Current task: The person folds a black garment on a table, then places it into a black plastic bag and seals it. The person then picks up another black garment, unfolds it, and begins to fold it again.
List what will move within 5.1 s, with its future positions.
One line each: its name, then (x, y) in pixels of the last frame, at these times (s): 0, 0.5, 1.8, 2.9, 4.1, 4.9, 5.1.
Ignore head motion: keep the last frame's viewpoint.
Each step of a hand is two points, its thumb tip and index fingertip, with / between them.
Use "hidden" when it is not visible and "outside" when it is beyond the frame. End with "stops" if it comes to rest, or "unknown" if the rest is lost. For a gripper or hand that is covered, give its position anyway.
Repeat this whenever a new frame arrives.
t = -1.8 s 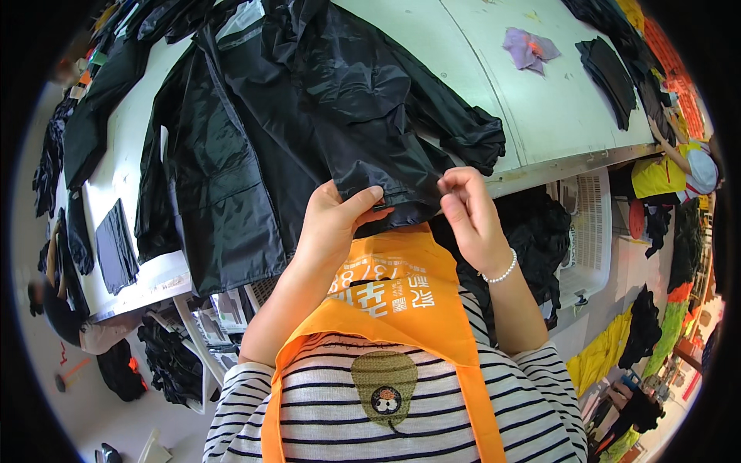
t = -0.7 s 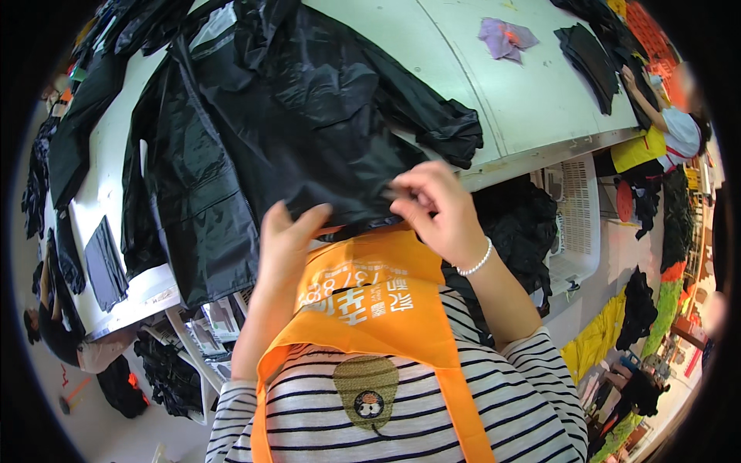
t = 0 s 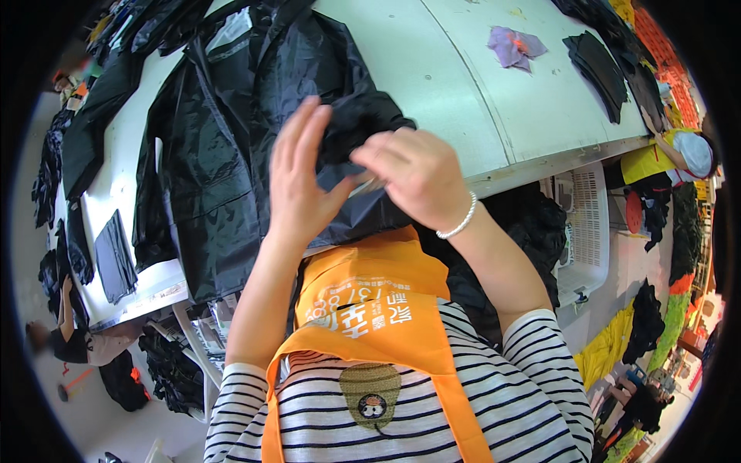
black rain jacket: (261, 156) (254, 155) (252, 150) (248, 149) (248, 147) (241, 153) (242, 152)
small thread snips: (368, 183) (388, 154) (395, 162) (408, 165) (419, 136) (412, 138) (410, 143)
left hand: (338, 171)/(318, 117) (344, 193)/(326, 161) (355, 170)/(347, 157) (340, 180)/(358, 165) (359, 185)/(372, 173) (340, 149)/(349, 162) (337, 146)/(345, 155)
right hand: (388, 160)/(369, 148) (355, 164)/(357, 144) (394, 173)/(401, 162) (406, 165)/(409, 166) (397, 137)/(400, 129) (388, 145)/(383, 151) (386, 150)/(388, 153)

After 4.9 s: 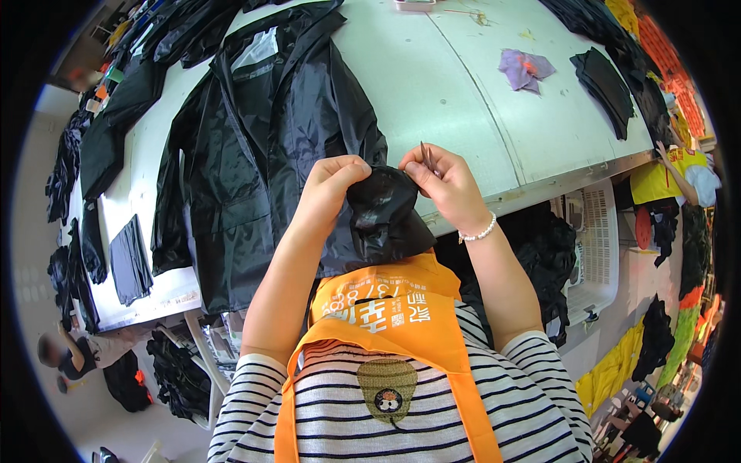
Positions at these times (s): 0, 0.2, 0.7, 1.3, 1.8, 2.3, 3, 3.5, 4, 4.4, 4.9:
black rain jacket: (272, 168) (273, 166) (270, 166) (274, 168) (267, 166) (273, 140) (269, 144) (273, 155) (284, 146) stops
small thread snips: (428, 160) (427, 164) (433, 181) (413, 184) (420, 144) hidden hidden hidden hidden hidden (522, 210)
left hand: (363, 169)/(371, 181) (361, 166)/(368, 175) (365, 183)/(354, 179) (366, 185)/(358, 181) (296, 152)/(326, 135) (394, 197)/(362, 151) (356, 126)/(352, 118) (426, 157)/(433, 183) (434, 156)/(430, 156) (418, 143)/(414, 141) (375, 126)/(382, 127)
right hand: (407, 167)/(402, 172) (406, 171)/(407, 174) (408, 194)/(419, 175) (407, 196)/(418, 181) (388, 165)/(389, 129) (397, 131)/(412, 138) (380, 200)/(399, 209) (513, 192)/(495, 197) (477, 232)/(485, 204) (459, 251)/(458, 241) (511, 214)/(507, 204)

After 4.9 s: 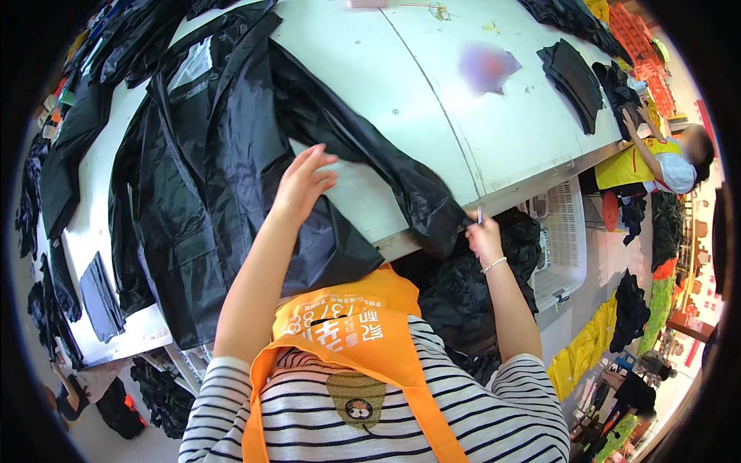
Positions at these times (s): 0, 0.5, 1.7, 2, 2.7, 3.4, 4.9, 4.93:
black rain jacket: (220, 174) (222, 178) (214, 197) (168, 255) (219, 209) (218, 212) (227, 225) (226, 226)
small thread snips: (479, 219) hidden (485, 112) stops
left hand: (315, 151)/(324, 148) (209, 261)/(213, 258) (225, 308)/(231, 309) (124, 333)/(127, 320) (252, 294)/(251, 309) (262, 299)/(264, 305) (261, 307)/(267, 303) (260, 306)/(267, 303)
right hand: (467, 225)/(463, 214) (494, 215)/(497, 211) (245, 267)/(251, 257) (416, 151)/(426, 135) (264, 290)/(270, 294) (264, 317)/(263, 303) (277, 307)/(278, 308) (277, 307)/(278, 309)

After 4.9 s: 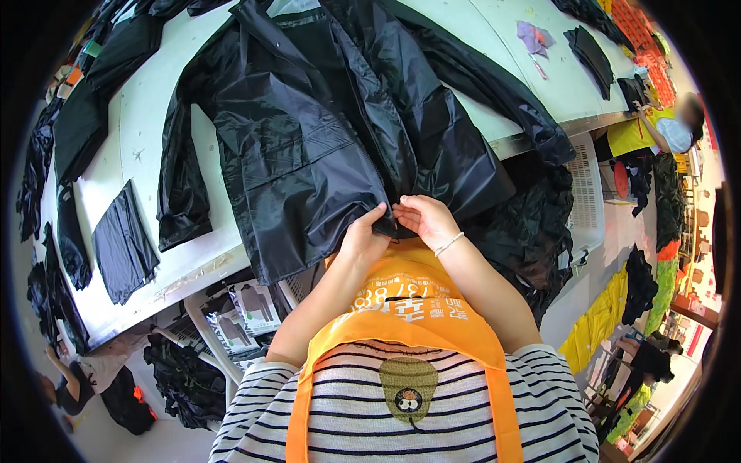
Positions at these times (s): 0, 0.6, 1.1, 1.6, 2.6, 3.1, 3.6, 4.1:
black rain jacket: (342, 122) (342, 121) (341, 119) (346, 144) (298, 116) (282, 96) (277, 89) (286, 101)
left hand: (378, 203)/(384, 201) (376, 192)/(380, 195) (381, 207)/(363, 199) (385, 272)/(373, 276) (218, 115)/(240, 120) (226, 47)/(225, 48) (242, 36)/(233, 48) (279, 67)/(264, 75)
right hand: (405, 198)/(404, 201) (393, 193)/(393, 198) (388, 197)/(393, 201) (334, 116)/(337, 111) (316, 2)/(324, 16) (317, 2)/(320, 3) (280, 30)/(289, 23) (280, 55)/(281, 52)

